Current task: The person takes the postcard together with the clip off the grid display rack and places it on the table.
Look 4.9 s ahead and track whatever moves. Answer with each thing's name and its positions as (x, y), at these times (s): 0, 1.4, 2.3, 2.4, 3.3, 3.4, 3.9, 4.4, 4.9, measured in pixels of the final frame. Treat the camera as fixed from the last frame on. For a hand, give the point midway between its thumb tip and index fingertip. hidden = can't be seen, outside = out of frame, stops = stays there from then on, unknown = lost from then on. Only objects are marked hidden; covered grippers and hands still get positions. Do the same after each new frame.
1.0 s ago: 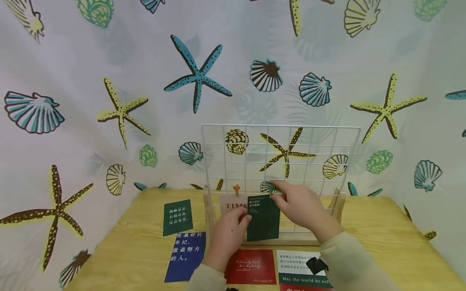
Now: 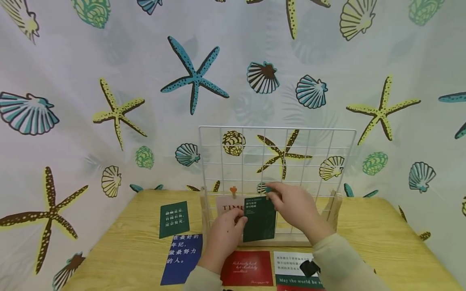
dark green postcard with small white text: (259, 218) (259, 219) (258, 219) (258, 219) (259, 221) (259, 221) (255, 222) (252, 224) (248, 227)
wooden clip with teal decoration: (267, 193) (268, 193) (267, 194) (267, 194) (274, 193) (277, 194) (291, 201) (305, 208) (315, 215)
left hand: (233, 209) (233, 209) (232, 208) (232, 208) (232, 209) (232, 209) (228, 210) (226, 211) (221, 214)
right hand: (251, 185) (251, 186) (251, 188) (251, 187) (259, 187) (261, 188) (274, 192) (286, 198) (295, 205)

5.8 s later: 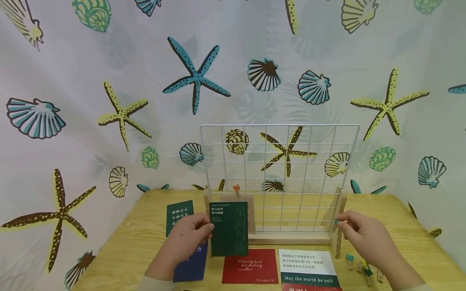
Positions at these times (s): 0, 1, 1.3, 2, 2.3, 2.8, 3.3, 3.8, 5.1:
dark green postcard with small white text: (229, 229) (184, 236) (174, 240) (160, 247) (156, 247) (153, 249) (151, 250) (151, 255) (150, 259)
wooden clip with teal decoration: (334, 226) (353, 238) (355, 242) (359, 247) (359, 251) (357, 253) (358, 254) stops
left hand: (203, 219) (161, 228) (152, 231) (138, 235) (136, 236) (134, 238) (132, 237) (134, 242) (135, 243)
right hand: (312, 212) (327, 224) (330, 228) (333, 233) stops

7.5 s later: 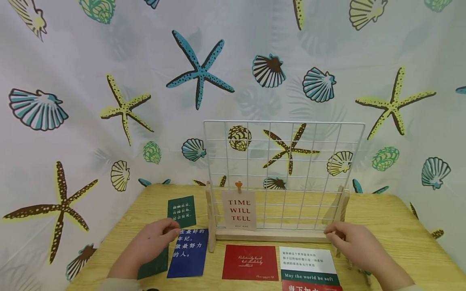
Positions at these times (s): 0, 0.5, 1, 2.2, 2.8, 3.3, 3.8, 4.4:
left hand: (176, 222) (187, 219) (195, 215) (211, 212) (213, 207) (212, 202) (212, 195) (213, 195)
right hand: (303, 225) (298, 225) (292, 225) (274, 224) (266, 221) (258, 218) (250, 213) (237, 196)

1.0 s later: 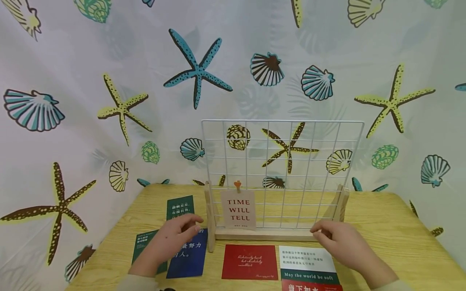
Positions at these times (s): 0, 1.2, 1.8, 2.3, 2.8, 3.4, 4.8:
left hand: (194, 215) (210, 212) (212, 207) (211, 202) (211, 195) stops
right hand: (291, 224) (273, 223) (265, 221) (257, 217) (249, 213) (236, 196) (225, 180)

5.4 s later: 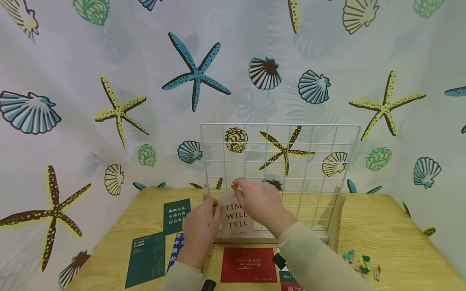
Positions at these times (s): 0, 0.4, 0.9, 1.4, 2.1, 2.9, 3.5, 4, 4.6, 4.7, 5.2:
pink TIME WILL TELL postcard: (236, 217) (236, 216) (236, 215) (236, 216) (235, 216) (233, 216) (229, 221) (224, 228) (220, 252) (219, 261) (217, 276)
wooden clip with orange heart: (235, 188) (235, 188) (235, 190) (237, 190) (239, 189) (247, 189) (261, 197) (273, 206) (300, 226) (307, 229) (341, 244)
left hand: (210, 200) (210, 199) (211, 199) (211, 199) (210, 198) (208, 198) (204, 201) (198, 206) (193, 226) (193, 232) (193, 245)
right hand: (223, 184) (223, 184) (224, 183) (225, 184) (226, 182) (234, 182) (246, 188) (257, 197) (280, 215) (286, 219) (315, 232)

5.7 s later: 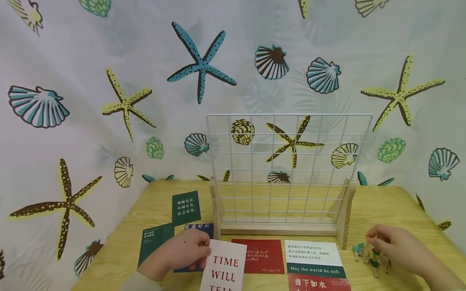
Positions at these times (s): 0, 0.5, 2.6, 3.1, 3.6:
pink TIME WILL TELL postcard: (223, 273) (220, 277) hidden hidden (213, 280)
wooden clip with orange heart: (368, 247) (377, 247) (380, 252) stops
right hand: (340, 228) (347, 230) (350, 237) stops

